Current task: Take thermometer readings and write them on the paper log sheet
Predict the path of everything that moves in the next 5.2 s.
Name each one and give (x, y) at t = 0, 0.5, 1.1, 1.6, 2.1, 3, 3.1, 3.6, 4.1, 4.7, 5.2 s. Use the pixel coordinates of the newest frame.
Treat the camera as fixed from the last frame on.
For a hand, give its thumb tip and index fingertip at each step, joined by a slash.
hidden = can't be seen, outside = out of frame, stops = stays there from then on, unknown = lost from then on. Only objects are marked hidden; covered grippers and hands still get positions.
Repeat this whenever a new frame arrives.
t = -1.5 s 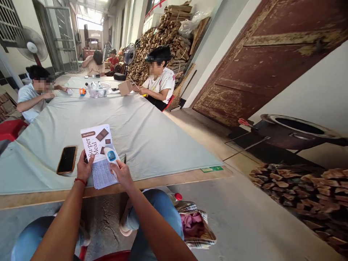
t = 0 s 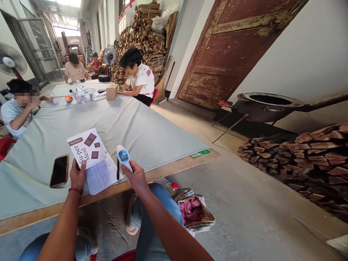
white and blue infrared thermometer: (124, 157) (138, 153) (143, 161) stops
black pen: (118, 168) (118, 168) (116, 174) (127, 161) (119, 165) (120, 165) (120, 165) (121, 165) (121, 164) stops
right hand: (120, 165)/(119, 164) (137, 159)/(140, 153) (123, 165)/(116, 165) (124, 160)/(125, 160) (117, 166)/(118, 167) stops

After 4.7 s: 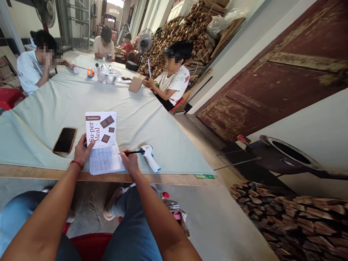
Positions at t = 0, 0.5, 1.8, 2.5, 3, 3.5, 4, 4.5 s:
white and blue infrared thermometer: (150, 157) (150, 157) (113, 125) (111, 125) (143, 144) (149, 148) (147, 158) (147, 158)
right hand: (122, 153)/(121, 155) (123, 153)/(122, 154) (107, 130)/(105, 138) (103, 130)/(103, 135) (126, 151)/(123, 150) (139, 153)/(143, 149) (127, 153)/(120, 149) (133, 154)/(132, 155)

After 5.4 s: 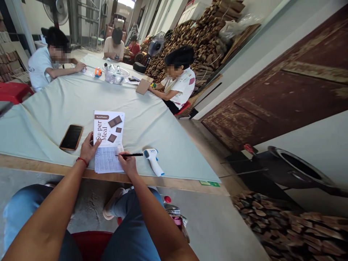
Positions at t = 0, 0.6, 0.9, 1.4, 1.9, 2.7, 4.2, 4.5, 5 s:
white and blue infrared thermometer: (153, 161) (153, 161) (153, 161) (153, 161) (153, 161) (153, 161) (118, 142) (120, 141) (169, 148)
right hand: (119, 156)/(119, 156) (120, 155)/(119, 156) (120, 156)/(119, 156) (120, 155)/(119, 156) (121, 155)/(120, 156) (130, 152)/(126, 148) (109, 147)/(108, 149) (110, 147)/(109, 151) (145, 152)/(141, 156)

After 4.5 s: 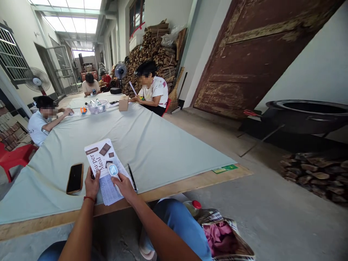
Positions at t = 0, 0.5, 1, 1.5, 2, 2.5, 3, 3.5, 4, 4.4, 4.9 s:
white and blue infrared thermometer: (114, 171) (148, 165) (152, 162) (158, 172) stops
black pen: (133, 177) (133, 177) (133, 177) (133, 177) (137, 176) (139, 173) (135, 176) stops
right hand: (112, 177)/(114, 181) (141, 172)/(141, 177) (150, 169)/(152, 164) (135, 171)/(129, 169) (142, 173)/(141, 175) (129, 175)/(130, 175) (129, 178)/(129, 180) stops

